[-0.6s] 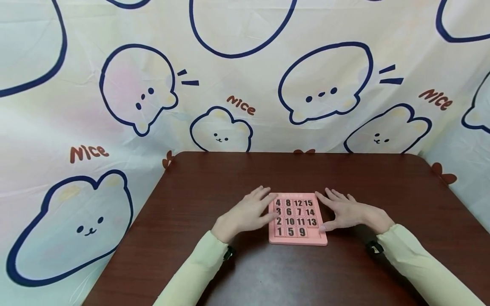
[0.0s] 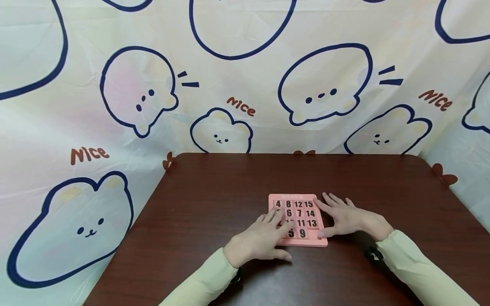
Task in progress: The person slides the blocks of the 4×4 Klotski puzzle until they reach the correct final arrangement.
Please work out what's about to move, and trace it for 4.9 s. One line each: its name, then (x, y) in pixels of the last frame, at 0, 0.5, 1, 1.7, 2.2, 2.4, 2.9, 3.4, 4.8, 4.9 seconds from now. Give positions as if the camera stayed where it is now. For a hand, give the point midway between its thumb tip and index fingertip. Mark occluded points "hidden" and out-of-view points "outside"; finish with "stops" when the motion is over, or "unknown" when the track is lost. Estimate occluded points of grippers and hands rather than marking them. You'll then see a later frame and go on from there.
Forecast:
pink number 9 tile: (302, 233) (302, 233) (302, 233) (313, 233) stops
pink number 5 tile: (291, 233) (291, 233) (291, 233) (291, 233) (291, 233) (291, 233) (291, 233) (293, 234) (301, 232) (301, 232)
left hand: (289, 239) (291, 243) (294, 242) (307, 246) (299, 240) (287, 238) (283, 243) (287, 249) (273, 229) (268, 230)

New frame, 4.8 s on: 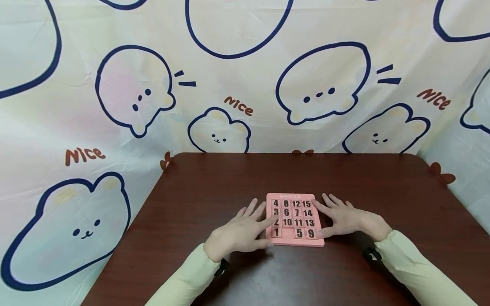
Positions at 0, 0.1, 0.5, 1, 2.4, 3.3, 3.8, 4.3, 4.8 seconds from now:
pink number 1 tile: (276, 232) (276, 232) (276, 232) (276, 232) (288, 233) stops
left hand: (271, 229) (266, 230) (266, 240) (267, 246) (279, 234) (269, 234) (271, 236) (270, 239) (270, 234)

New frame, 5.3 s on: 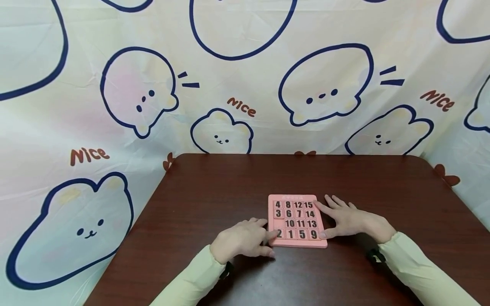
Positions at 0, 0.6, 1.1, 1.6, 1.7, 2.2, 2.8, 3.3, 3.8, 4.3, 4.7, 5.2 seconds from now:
pink number 3 tile: (278, 213) (278, 213) (278, 213) (278, 213) (278, 214) (279, 217) (279, 224) stops
left hand: (273, 244) (269, 223) (272, 226) (271, 227) (272, 227) (272, 230) (271, 238) (274, 218) (272, 221) (273, 223) (272, 231) (275, 218)

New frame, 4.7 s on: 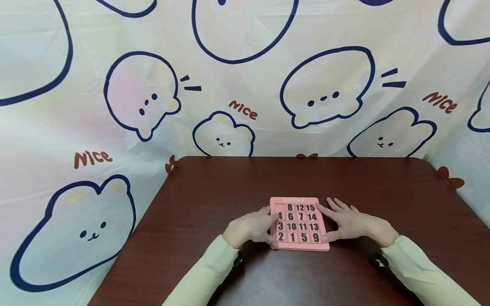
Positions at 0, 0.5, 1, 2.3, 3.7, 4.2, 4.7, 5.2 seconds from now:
pink number 8 tile: (290, 207) (290, 207) (290, 207) (279, 207) stops
pink number 12 tile: (300, 207) (300, 207) (300, 207) (300, 207) (299, 207) (294, 207) (289, 207) (289, 207)
left hand: (274, 233) (277, 220) (288, 218) (275, 218) (293, 193) unknown

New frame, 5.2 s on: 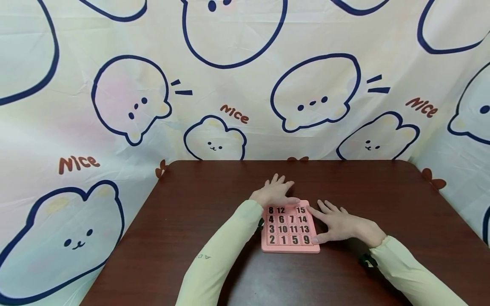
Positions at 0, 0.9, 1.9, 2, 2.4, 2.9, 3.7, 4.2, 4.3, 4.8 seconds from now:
pink number 15 tile: (301, 210) hidden (291, 210) stops

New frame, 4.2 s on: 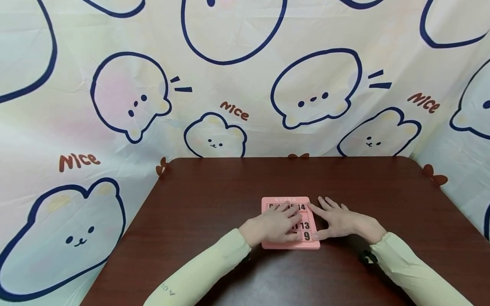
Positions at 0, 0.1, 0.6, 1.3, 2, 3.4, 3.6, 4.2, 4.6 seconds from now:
pink number 9 tile: (306, 236) (306, 236) (306, 236) (306, 236) (306, 236) (305, 231) (305, 228) stops
left hand: (297, 227) (298, 231) (300, 244) (301, 238) (301, 235) (303, 251) (301, 247) (300, 245) (290, 253)

